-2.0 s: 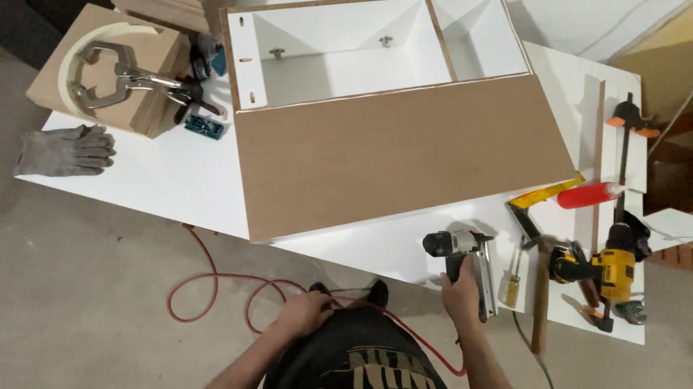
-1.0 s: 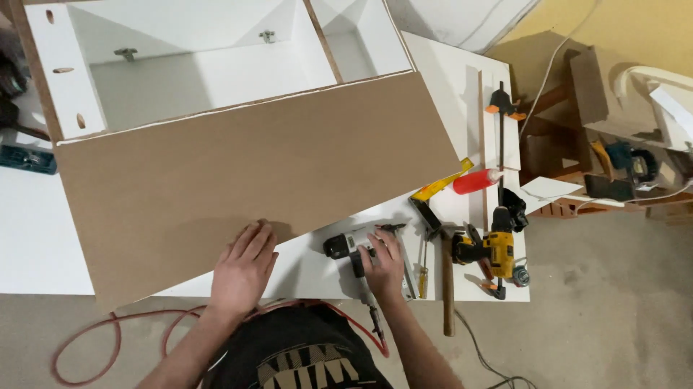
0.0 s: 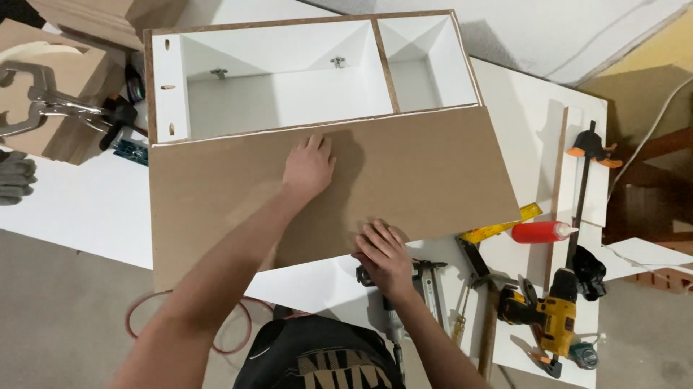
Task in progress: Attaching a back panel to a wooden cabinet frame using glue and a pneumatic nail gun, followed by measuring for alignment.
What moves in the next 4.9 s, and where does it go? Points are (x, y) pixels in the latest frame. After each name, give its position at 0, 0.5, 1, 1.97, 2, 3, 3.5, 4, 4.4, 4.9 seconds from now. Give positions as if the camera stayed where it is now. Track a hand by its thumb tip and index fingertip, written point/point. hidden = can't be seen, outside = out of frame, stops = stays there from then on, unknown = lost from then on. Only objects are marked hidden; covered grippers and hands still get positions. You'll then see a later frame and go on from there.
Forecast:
gray pneumatic nail gun: (409, 292) (409, 292) (409, 292) (409, 292) (409, 292) (409, 292) (409, 292) (397, 281) (413, 307) (420, 269)
left hand: (332, 159)/(326, 143) (334, 139)/(326, 133) (335, 123)/(326, 113) (328, 141)/(325, 136) (329, 141)/(325, 137) (351, 157)/(338, 123) (346, 256)/(363, 207) (348, 255)/(369, 218) (347, 255)/(367, 221) (341, 242)/(366, 211)
right hand: (353, 252)/(355, 238) (352, 251)/(354, 237) (357, 251)/(360, 237) (349, 255)/(351, 238) (350, 254)/(351, 238) (358, 249)/(357, 237) (354, 250)/(356, 236) (386, 293)/(405, 291) (404, 330)/(413, 324) (404, 288)/(412, 309)

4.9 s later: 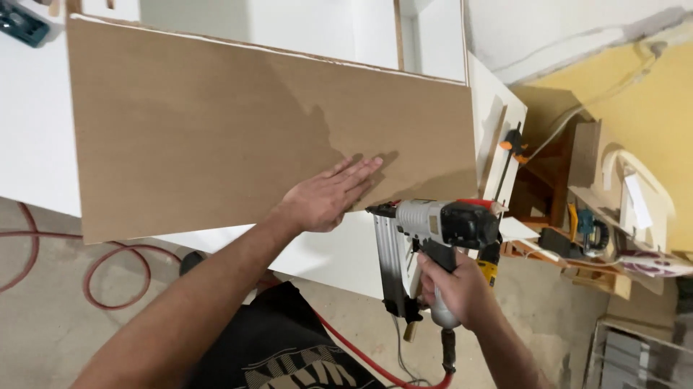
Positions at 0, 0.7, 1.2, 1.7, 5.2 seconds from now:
gray pneumatic nail gun: (424, 238) (420, 224) (455, 295) (431, 336) hidden
black and gray cloth: (496, 242) (496, 242) (496, 242) (496, 242) (311, 246)
left hand: (338, 202)/(377, 175) (345, 210)/(373, 180) (339, 208)/(375, 183) (354, 251)/(367, 211) (341, 259)/(336, 256)
right hand: (420, 256)/(429, 275) (411, 243)/(422, 264) (444, 317)/(446, 351) (419, 358)/(421, 355) unknown

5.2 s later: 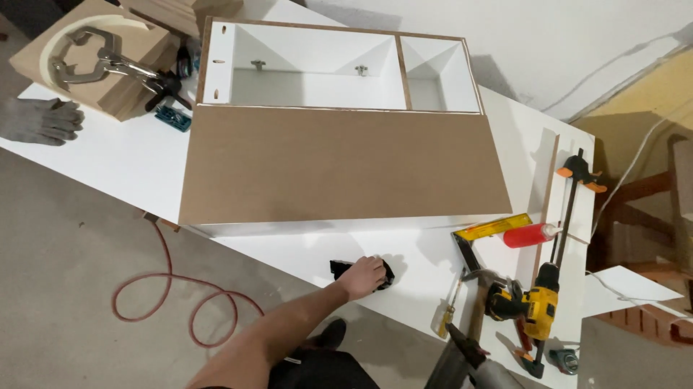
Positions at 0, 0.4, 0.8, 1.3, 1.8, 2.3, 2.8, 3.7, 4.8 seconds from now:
gray pneumatic nail gun: hidden (478, 328) (392, 234) (348, 218) (345, 214) (343, 215) (303, 216) (300, 218) (251, 226)
black and gray cloth: (363, 273) (372, 271) (370, 285) (370, 285) (370, 285) (370, 285) (370, 285) (370, 285) hidden
left hand: (386, 280)/(381, 276) (395, 287)/(397, 272) (270, 294)/(273, 283) (164, 227)/(163, 223) (188, 166)/(186, 160) (188, 164)/(182, 158) stops

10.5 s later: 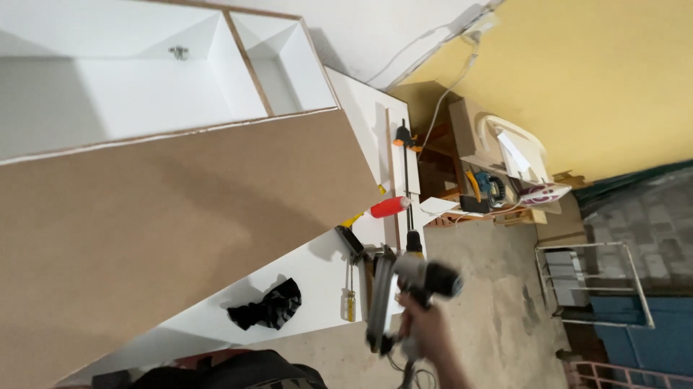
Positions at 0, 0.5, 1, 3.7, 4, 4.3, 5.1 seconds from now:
gray pneumatic nail gun: (409, 286) outside (359, 349) (293, 300) stops
black and gray cloth: (269, 306) (269, 306) (269, 306) (349, 221) (342, 237) (299, 263) (144, 357)
right hand: (402, 299)/(404, 318) outside (352, 375)/(349, 366) (351, 220)/(355, 216) (347, 234)/(348, 228) (307, 261)/(311, 253) (139, 357)/(156, 337)

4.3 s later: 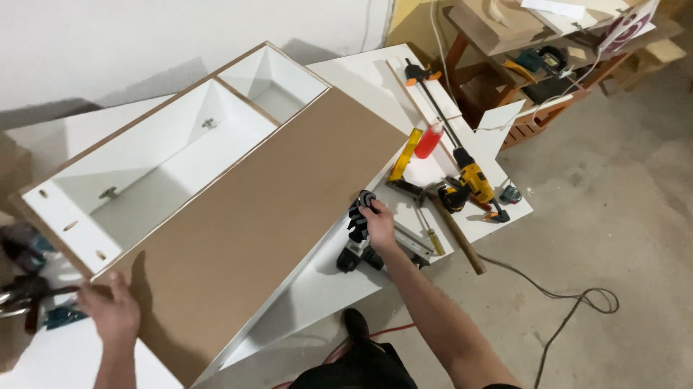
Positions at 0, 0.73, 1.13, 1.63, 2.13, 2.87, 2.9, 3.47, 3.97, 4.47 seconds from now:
black and gray cloth: (361, 214) (278, 318) (226, 376) outside outside (332, 308) (341, 296) (397, 162) (341, 234) (261, 332)
left hand: (112, 273)/(81, 282) (114, 271)/(87, 284) (116, 267)/(89, 281) outside/(128, 374) outside (295, 321)/(303, 306) (295, 315)/(298, 299) (113, 264)/(105, 275) (123, 265)/(76, 280) (127, 268)/(85, 277)
right hand: (362, 207)/(366, 201) (269, 315)/(277, 302) (218, 375)/(220, 368) outside outside (334, 289)/(333, 282) (344, 272)/(342, 268) (402, 156)/(402, 148) (343, 221)/(342, 222) (257, 316)/(258, 326)

